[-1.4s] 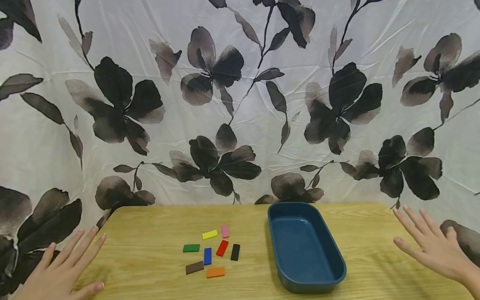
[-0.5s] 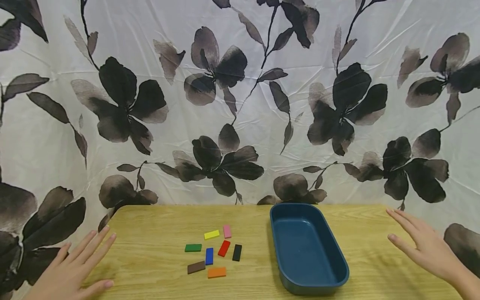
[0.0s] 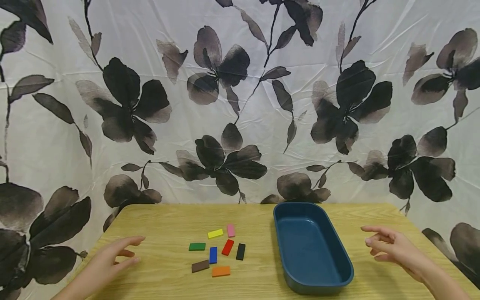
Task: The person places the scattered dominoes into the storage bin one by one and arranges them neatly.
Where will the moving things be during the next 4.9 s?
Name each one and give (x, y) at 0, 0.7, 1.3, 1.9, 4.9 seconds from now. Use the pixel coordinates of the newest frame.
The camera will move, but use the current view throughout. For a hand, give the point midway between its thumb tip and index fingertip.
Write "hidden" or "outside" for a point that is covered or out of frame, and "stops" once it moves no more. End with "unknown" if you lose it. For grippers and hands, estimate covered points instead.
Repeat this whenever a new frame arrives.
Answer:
green domino: (197, 247) (197, 247) (198, 246) (198, 246) (252, 221)
left hand: (139, 247) (185, 245) (190, 246) (190, 247) (243, 221)
right hand: (355, 233) (339, 248) (334, 249) (334, 248) unknown

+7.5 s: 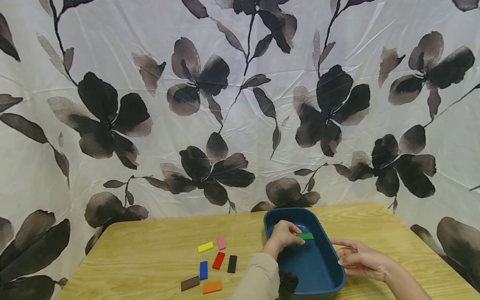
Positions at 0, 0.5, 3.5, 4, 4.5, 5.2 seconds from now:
yellow domino: (205, 247) (205, 247) (207, 242) (210, 240) (222, 238) (238, 238)
left hand: (294, 237) (293, 227) (198, 244) (200, 241) (213, 240) (227, 238)

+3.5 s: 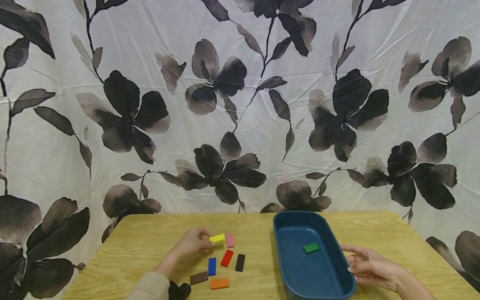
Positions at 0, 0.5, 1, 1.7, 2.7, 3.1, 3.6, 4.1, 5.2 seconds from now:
yellow domino: (217, 238) (220, 237) (233, 236) (248, 237) (282, 221) (291, 215) (298, 211) (304, 218) (308, 234)
left hand: (208, 240) (210, 237) (223, 237) (237, 236) (271, 221) (278, 214) (286, 213) (293, 219) (297, 230)

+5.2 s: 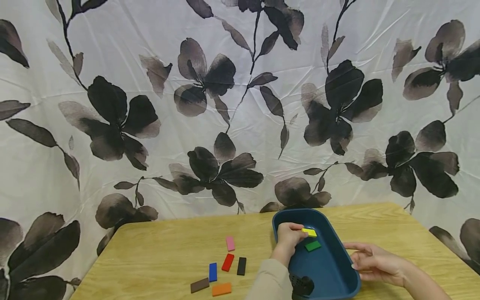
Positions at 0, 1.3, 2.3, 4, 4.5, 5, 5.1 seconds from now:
brown domino: (199, 285) (199, 285) (199, 285) (198, 277) (207, 259) (220, 254) (224, 253)
left hand: (297, 229) (233, 208) (188, 278) (187, 280) (198, 262) (209, 256) (212, 255)

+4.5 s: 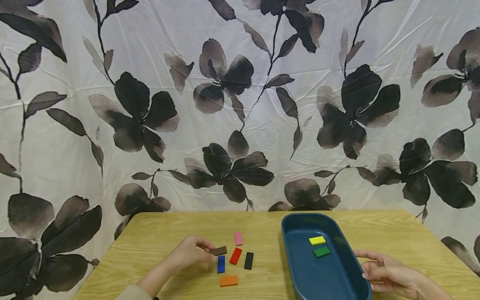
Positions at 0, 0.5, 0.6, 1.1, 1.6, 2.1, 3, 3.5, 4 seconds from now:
brown domino: (217, 251) (230, 247) (233, 246) (253, 241) (269, 235) (283, 227) (299, 220) (312, 226) (325, 236)
left hand: (208, 253) (220, 248) (222, 247) (243, 242) (258, 233) (272, 227) (289, 221) (301, 226) (314, 237)

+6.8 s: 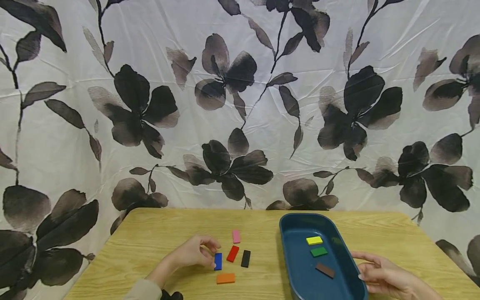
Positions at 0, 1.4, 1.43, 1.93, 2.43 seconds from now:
blue domino: (218, 262) (218, 257) (218, 256) (222, 247) (231, 242)
left hand: (212, 254) (213, 257) (213, 257) (218, 247) (225, 240)

